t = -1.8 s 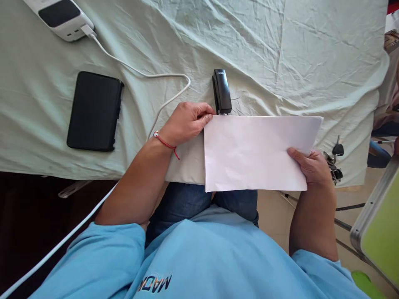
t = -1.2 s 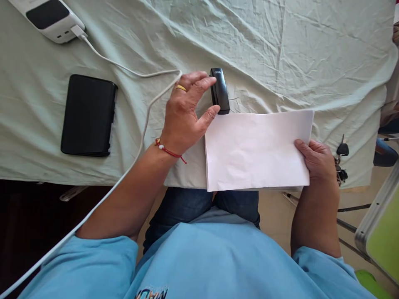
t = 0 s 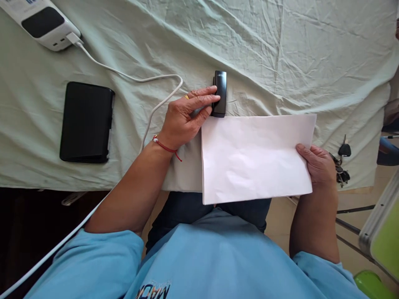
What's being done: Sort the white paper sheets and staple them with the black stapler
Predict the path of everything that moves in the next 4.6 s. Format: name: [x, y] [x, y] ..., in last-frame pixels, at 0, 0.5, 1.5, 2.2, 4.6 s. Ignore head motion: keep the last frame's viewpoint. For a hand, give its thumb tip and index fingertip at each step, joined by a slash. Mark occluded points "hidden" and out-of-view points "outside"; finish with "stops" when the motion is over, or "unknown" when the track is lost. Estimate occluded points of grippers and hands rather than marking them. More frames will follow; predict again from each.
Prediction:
stack of white paper sheets: [257, 159] [259, 153] [283, 131] [258, 154] [261, 120]
black stapler: [219, 94] [219, 94] [206, 58] stops
left hand: [216, 109]/[221, 101] [219, 117]/[218, 104] [183, 83]/[213, 109] [213, 111]/[210, 96] unknown
right hand: [292, 145]/[293, 145] [294, 146]/[295, 145] [302, 108]/[300, 113] [297, 130]/[295, 132] [299, 113]/[300, 109]

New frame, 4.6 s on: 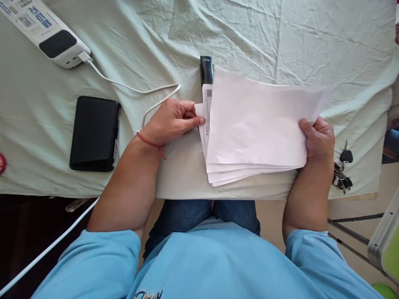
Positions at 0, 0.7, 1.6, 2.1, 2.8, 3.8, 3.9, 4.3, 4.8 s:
stack of white paper sheets: [261, 126] [257, 133] [258, 141] [259, 150] stops
right hand: [298, 120]/[299, 116] [296, 123]/[299, 118] [300, 123]/[304, 123] [299, 129]/[304, 126] [298, 127]/[303, 125] [297, 128]/[305, 126] [297, 127]/[304, 126] [297, 129]/[304, 128] [295, 129]/[302, 131]

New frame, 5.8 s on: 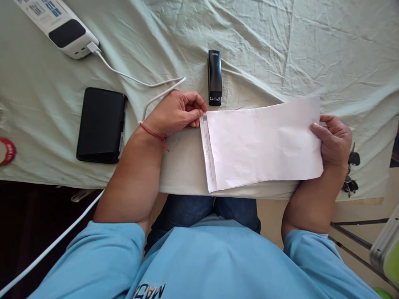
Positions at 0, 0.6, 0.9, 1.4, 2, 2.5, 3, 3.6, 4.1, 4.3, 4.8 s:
stack of white paper sheets: [262, 145] [264, 145] [264, 145] [262, 147] [259, 148] [253, 146] [257, 143] [277, 85] [278, 127] [268, 108] [258, 142]
left hand: [206, 117]/[206, 113] [200, 117]/[204, 116] [200, 113]/[203, 115] [209, 118]/[209, 107] [210, 118]/[211, 114] [209, 117]/[210, 114] [210, 110]/[208, 109] [227, 113]/[220, 105] [216, 123]/[209, 121] [212, 102]/[217, 103] [222, 111]/[220, 107]
right hand: [307, 126]/[315, 120] [309, 122]/[318, 110] [308, 124]/[313, 115] [305, 127]/[310, 125] [300, 126]/[303, 126] [302, 123]/[314, 107] [298, 129]/[302, 112] [319, 128]/[327, 116] [293, 136]/[300, 132] [288, 138]/[296, 127] [297, 128]/[294, 129]

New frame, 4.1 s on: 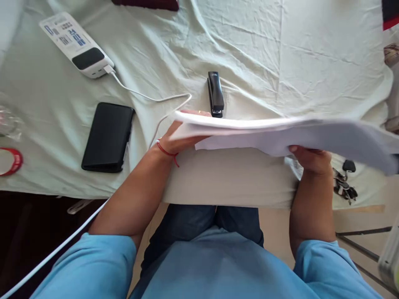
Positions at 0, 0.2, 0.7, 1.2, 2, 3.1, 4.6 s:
stack of white paper sheets: [274, 135] [264, 119] [257, 150] [257, 153] [256, 144] [260, 149] [258, 150]
left hand: [217, 132]/[210, 131] [214, 114]/[217, 115] [222, 122]/[220, 118] [211, 124]/[218, 125] [209, 107]/[210, 98] [225, 112]/[223, 100] [195, 75]/[207, 94]
right hand: [289, 144]/[295, 140] [285, 146]/[291, 135] [292, 136]/[289, 138] [291, 135]/[289, 138] [289, 131]/[293, 133] [293, 132]/[296, 131] [300, 128]/[300, 125]

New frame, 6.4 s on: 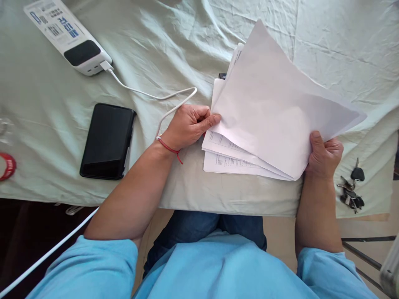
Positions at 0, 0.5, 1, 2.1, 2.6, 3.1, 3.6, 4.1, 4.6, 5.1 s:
stack of white paper sheets: [272, 115] [277, 108] [282, 104] [268, 142] [267, 150] [269, 150] [268, 147] [268, 148] [259, 149] [256, 150]
left hand: [228, 120]/[200, 129] [224, 123]/[208, 127] [219, 125]/[211, 130] [212, 114]/[210, 122] [217, 117]/[211, 124] [219, 117]/[209, 125] [224, 112]/[205, 126] [223, 117]/[208, 127] [217, 117]/[212, 114] [222, 111]/[210, 113]
right hand: [314, 130]/[313, 131] [317, 130]/[317, 134] [320, 131]/[320, 131] [314, 138]/[318, 141] [314, 142]/[317, 144] [313, 140]/[319, 144] [313, 140]/[319, 143] [313, 142]/[317, 143] [305, 143]/[311, 142] [306, 142]/[311, 141]

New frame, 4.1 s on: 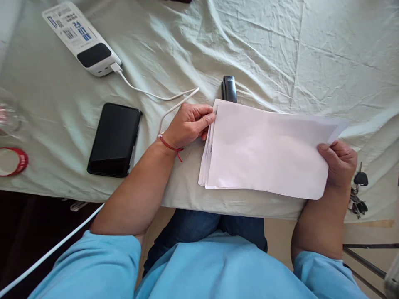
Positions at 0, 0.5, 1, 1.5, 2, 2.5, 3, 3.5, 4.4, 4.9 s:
stack of white paper sheets: [270, 150] [261, 151] [259, 152] [260, 164] [265, 162] [264, 159] [260, 157] [252, 156] [273, 127] hidden
left hand: [226, 119]/[211, 128] [220, 118]/[216, 116] [225, 113]/[214, 115] [224, 115]/[222, 112] [221, 111]/[217, 114] [219, 102]/[219, 115] [224, 114]/[219, 118] [228, 116]/[221, 118] [218, 116]/[217, 124] unknown
right hand: [315, 145]/[319, 146] [307, 146]/[314, 145] [309, 145]/[313, 144] [305, 148]/[313, 151] [317, 145]/[323, 147] [315, 140]/[324, 146] [307, 138]/[315, 146] [296, 140]/[318, 122] [331, 160]/[333, 159] unknown

